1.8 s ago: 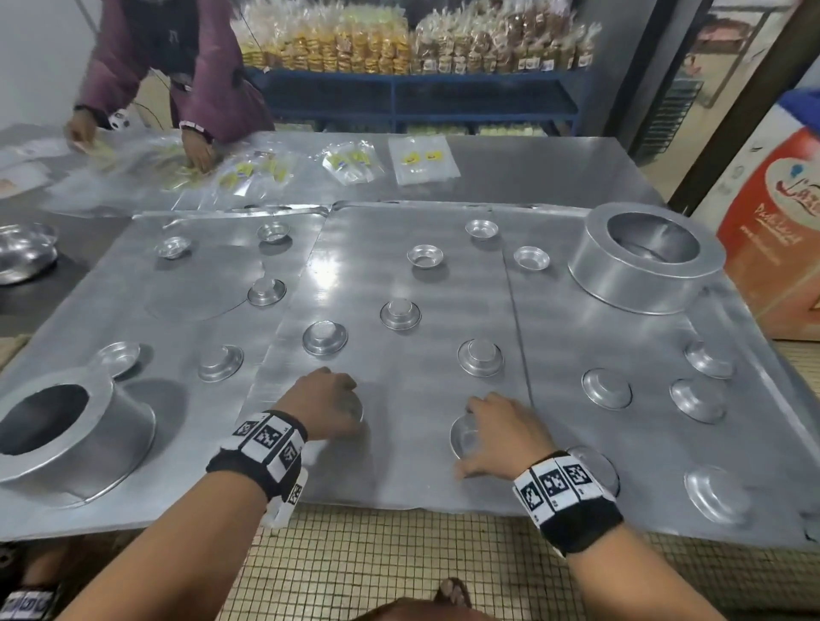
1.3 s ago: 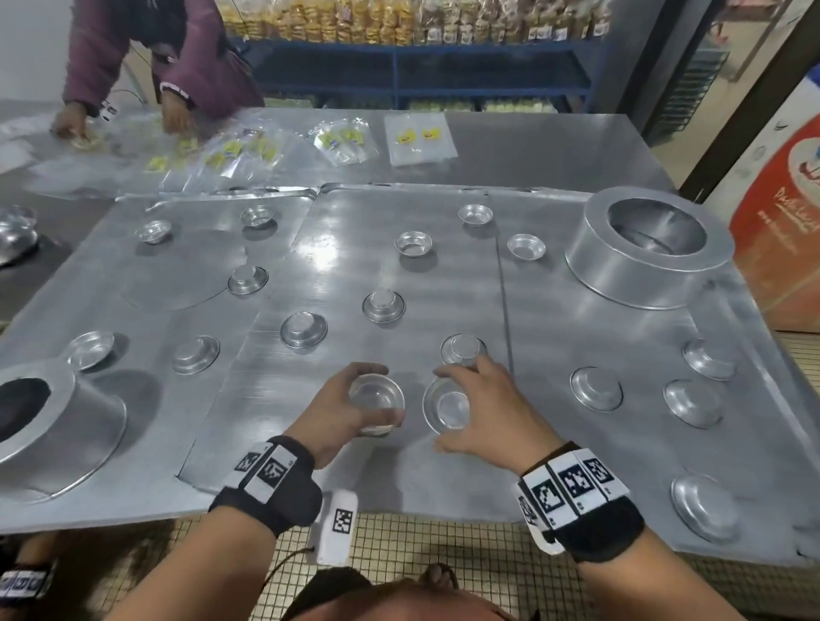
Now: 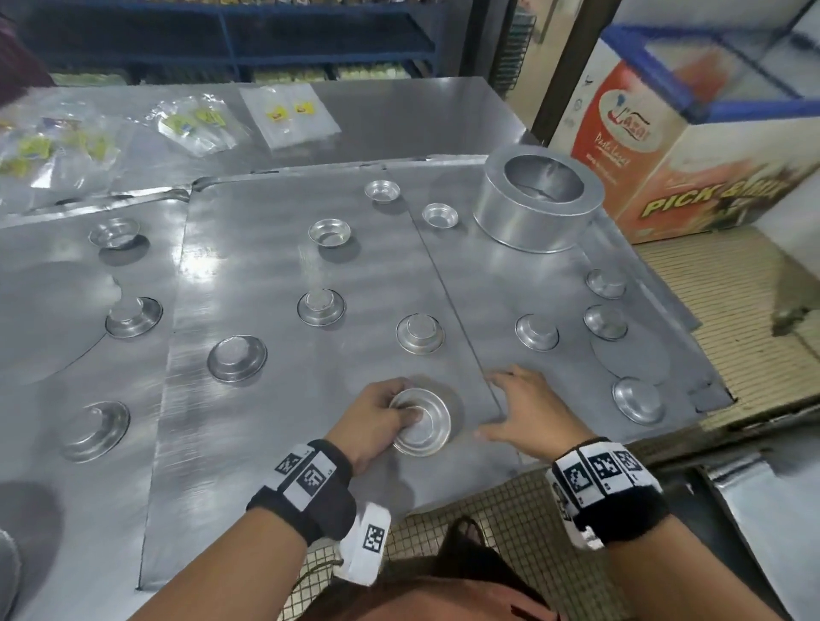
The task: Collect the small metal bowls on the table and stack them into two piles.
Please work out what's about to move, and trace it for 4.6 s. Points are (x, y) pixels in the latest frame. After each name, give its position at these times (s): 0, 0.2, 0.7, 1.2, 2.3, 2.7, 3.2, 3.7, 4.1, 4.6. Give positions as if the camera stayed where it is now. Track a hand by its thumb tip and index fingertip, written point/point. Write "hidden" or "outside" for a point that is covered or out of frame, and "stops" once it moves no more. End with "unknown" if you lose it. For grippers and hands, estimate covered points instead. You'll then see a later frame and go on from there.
small metal bowl: (420, 425) (441, 419) (487, 407) (511, 406) (550, 388) (550, 390) (541, 396) (527, 388) (503, 378) (468, 382)
small metal bowl: (420, 420) (441, 414) (487, 403) (510, 401) hidden hidden hidden hidden hidden hidden
small metal bowl: hidden (533, 414) (539, 418) (549, 366) (539, 385) (539, 387) (530, 392) hidden hidden hidden
small metal bowl: (637, 399) (637, 399) (637, 399) (637, 399) (632, 394) (629, 393) (588, 359) (530, 366) (496, 373) (461, 377)
left hand: (420, 419)/(424, 408) (442, 413)/(448, 401) (490, 403)/(494, 391) (519, 351)/(517, 376) (549, 383)/(551, 376) (549, 384)/(549, 378) (552, 353)/(542, 371) (537, 370)/(536, 360) (502, 373)/(503, 356) (467, 377)/(470, 357)
right hand: (476, 430)/(485, 372) (507, 433)/(532, 388) (536, 441)/(544, 385) (548, 389)/(571, 341) (630, 404)/(645, 383) (632, 411)/(654, 392) (585, 383)/(603, 330) (551, 394)/(552, 334) (534, 354)/(542, 303) (526, 346)/(537, 317)

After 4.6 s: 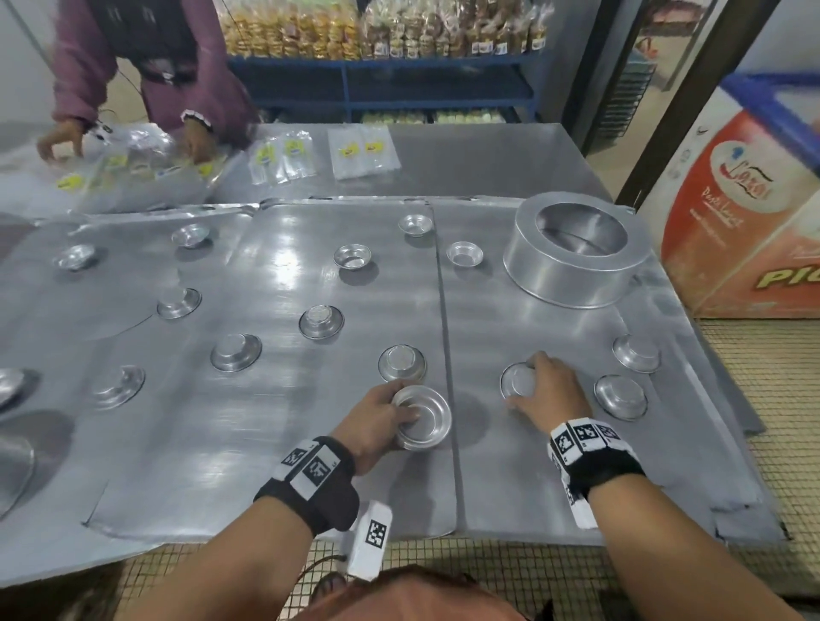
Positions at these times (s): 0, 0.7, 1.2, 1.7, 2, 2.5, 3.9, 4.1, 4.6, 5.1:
small metal bowl: (420, 423) (389, 423) (391, 404) (422, 401) (433, 402) (432, 407) (433, 406) (429, 406) (420, 406) (414, 407)
small metal bowl: (520, 382) (389, 383) (391, 393) (423, 392) (433, 393) (432, 399) hidden hidden hidden hidden
small metal bowl: (620, 396) (620, 396) (620, 396) (613, 388) (609, 384) (584, 372) (434, 396) (430, 396) (420, 396) (414, 398)
small metal bowl: (637, 353) (637, 353) (637, 353) (637, 353) (637, 353) (637, 353) (637, 353) (631, 351) (624, 346) (517, 330)
left hand: (419, 417)/(430, 398) (391, 379)/(403, 384) (388, 393)/(400, 380) (419, 393)/(432, 378) (427, 394)/(441, 380) (428, 399)/(443, 381) (432, 393)/(439, 383) (428, 396)/(435, 382) (418, 397)/(424, 380) (412, 398)/(419, 384)
right hand: (509, 401)/(530, 373) (386, 411)/(407, 365) (432, 403)/(430, 362) (575, 383)/(592, 367) (602, 397)/(610, 394) (574, 386)/(595, 362) (577, 366)/(583, 343) (609, 365)/(646, 343) (605, 359)/(649, 355) (563, 345)/(570, 334)

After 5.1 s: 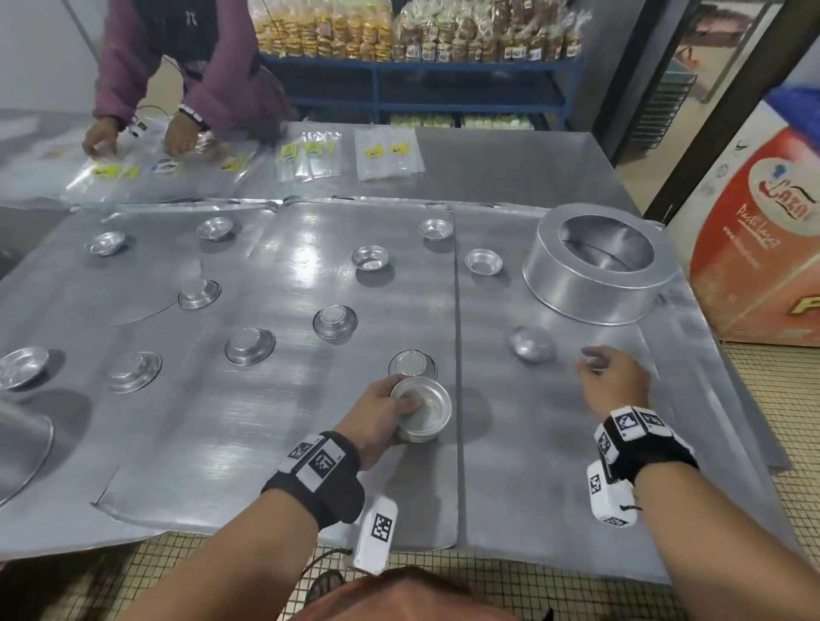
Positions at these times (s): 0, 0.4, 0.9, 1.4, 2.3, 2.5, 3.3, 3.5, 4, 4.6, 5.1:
small metal bowl: (420, 415) (405, 416) (393, 397) (396, 398) (395, 411) (382, 401) (344, 402) (347, 402) (350, 407) (337, 407) (344, 394)
small metal bowl: (420, 406) (398, 406) (380, 380) (386, 377) hidden hidden hidden hidden hidden hidden hidden
small metal bowl: (532, 343) (500, 308) (501, 316) (503, 311) (386, 372) (374, 383) (330, 390) (335, 389) hidden hidden hidden
small metal bowl: (413, 366) (413, 366) (413, 366) (413, 366) (413, 366) (413, 366) (396, 354) (381, 343) (345, 367) (327, 383) (338, 375)
left hand: (418, 405)/(426, 392) (403, 406)/(409, 393) (392, 387)/(394, 377) (391, 387)/(396, 375) (395, 380)/(408, 373) (379, 391)/(385, 374) (337, 399)/(346, 379) (341, 380)/(352, 374) (342, 362)/(368, 369) (323, 383)/(344, 373) (329, 375)/(344, 364)
right hand: (578, 362)/(586, 351) (509, 365)/(532, 335) (491, 328)/(512, 296) (498, 329)/(520, 303) (395, 407)/(403, 356) (412, 396)/(397, 352) (382, 375)/(409, 344) (365, 364)/(386, 316) (338, 395)/(363, 349) (337, 410)/(340, 371) (383, 368)/(384, 353)

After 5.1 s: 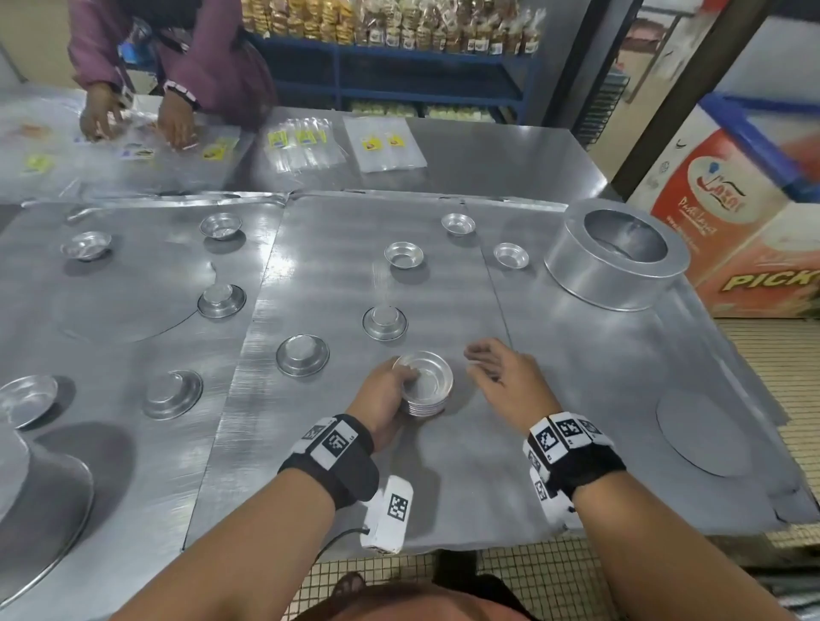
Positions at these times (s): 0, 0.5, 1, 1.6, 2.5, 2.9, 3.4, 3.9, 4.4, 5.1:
small metal bowl: (424, 397) (447, 342) (455, 327) (449, 342) (457, 375) (475, 387) (475, 391) (476, 385) stops
small metal bowl: (424, 378) (443, 332) (449, 322) (444, 335) hidden hidden hidden hidden hidden hidden
small metal bowl: (511, 256) (511, 256) (510, 253) (469, 298) (457, 360) (474, 377) stops
small metal bowl: (404, 255) (404, 255) (404, 255) (404, 255) (404, 255) (404, 255) (404, 255) (404, 255) (410, 252) (430, 236)
left hand: (418, 379)/(429, 366) (441, 328)/(444, 324) (455, 314)/(454, 310) (438, 303)/(453, 310) (455, 360)/(459, 354) (465, 386)/(466, 372) (465, 393)/(460, 389) (447, 280)/(440, 277) (433, 260)/(405, 236) (457, 245)/(436, 234)
right hand: (472, 367)/(469, 352) (532, 267)/(536, 277) (508, 263)/(524, 268) (488, 294)/(482, 287) (467, 367)/(467, 363) (489, 381)/(480, 373) (491, 384)/(482, 383) (475, 288)/(483, 290) (455, 239)/(468, 230) (451, 241)/(468, 229)

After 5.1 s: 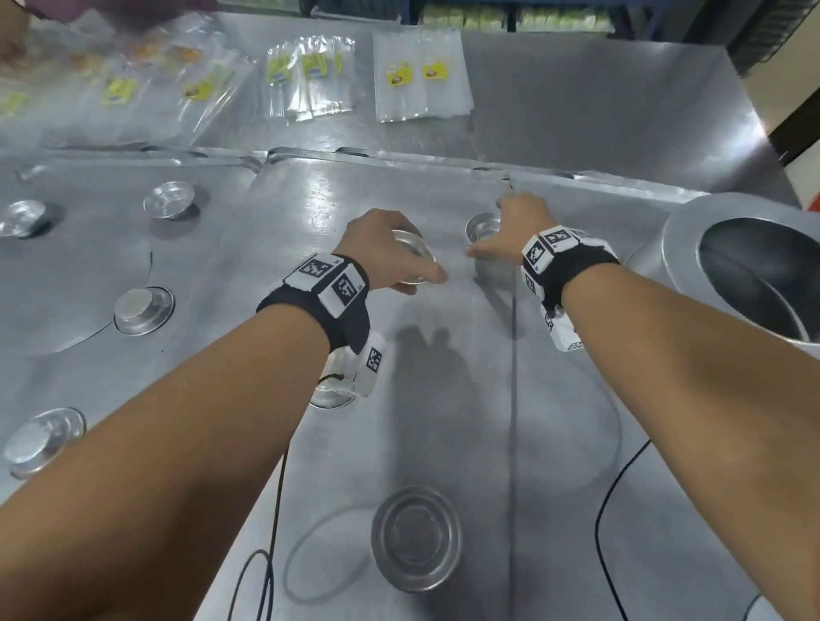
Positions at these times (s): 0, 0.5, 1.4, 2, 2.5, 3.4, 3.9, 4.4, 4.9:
small metal bowl: (410, 256) (346, 341) (220, 524) (126, 531) (76, 572) (63, 585) (32, 554) (17, 531) (22, 525)
small metal bowl: (486, 230) (472, 288) (194, 541) (104, 539) (47, 585) (31, 602) hidden hidden hidden
small metal bowl: (331, 389) (331, 389) (331, 389) (331, 389) (315, 380) (38, 536) (11, 554) (24, 514) (32, 508)
small metal bowl: (201, 417) (201, 417) (201, 417) (201, 417) (201, 417) (201, 417) (201, 417) (191, 412) (180, 413)
left hand: (448, 278)/(425, 250) (345, 355)/(363, 338) (204, 529)/(226, 497) (101, 534)/(111, 518) (41, 586)/(54, 556) outside/(57, 551) outside/(30, 512) outside/(3, 501) outside/(7, 495)
right hand: (464, 249)/(498, 229) (446, 325)/(485, 270) outside/(192, 485) (232, 472)/(271, 419) (305, 380)/(321, 386) outside/(25, 505) outside (149, 452)/(176, 396) (133, 458)/(176, 402)

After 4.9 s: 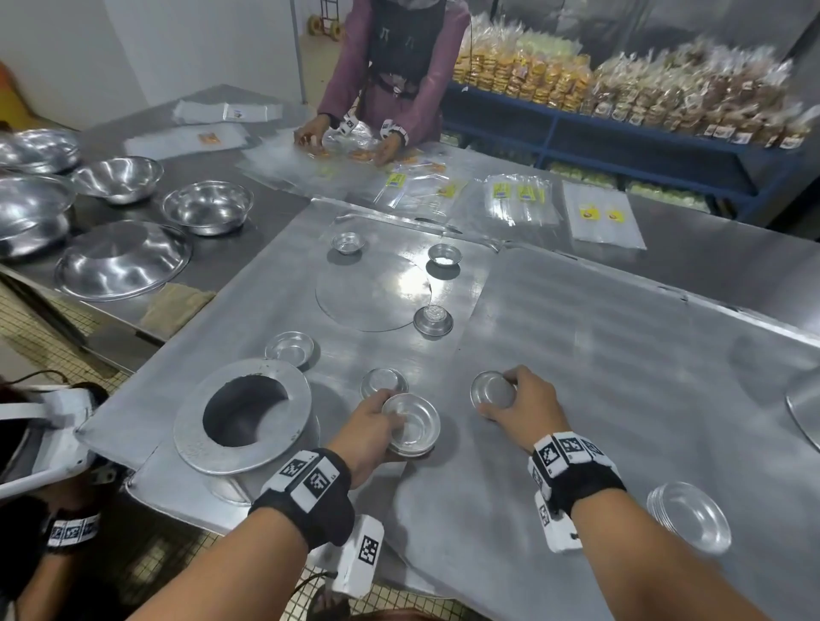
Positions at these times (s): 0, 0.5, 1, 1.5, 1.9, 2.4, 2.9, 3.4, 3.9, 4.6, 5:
small metal bowl: (410, 430) (415, 439) (402, 435) (377, 463) (360, 487) (366, 474) (389, 441) (418, 429) (404, 407) (388, 396) (389, 402)
small metal bowl: (492, 392) (433, 398) (402, 422) (376, 453) (360, 479) (365, 466) (388, 430) hidden hidden hidden hidden
small metal bowl: (383, 383) (383, 383) (383, 383) (383, 383) (379, 388) (382, 378) (415, 383) (419, 396) (403, 397) (389, 393) (389, 399)
left hand: (404, 426)/(413, 406) (410, 384)/(433, 404) (397, 422)/(408, 403) (376, 449)/(381, 432) (355, 471)/(365, 456) (357, 463)/(368, 453) (379, 390)/(395, 410) (418, 409)/(424, 394) (399, 401)/(407, 386) (389, 387)/(389, 377) (388, 393)/(389, 383)
right hand: (478, 409)/(502, 382) (427, 431)/(452, 379) (406, 464)/(419, 400) (397, 405)/(394, 372) (377, 409)/(382, 374) (377, 389)/(380, 344) (405, 407)/(429, 357) (428, 424)/(441, 377) (447, 369)/(445, 350) (424, 323)/(441, 318) (417, 324)/(428, 293)

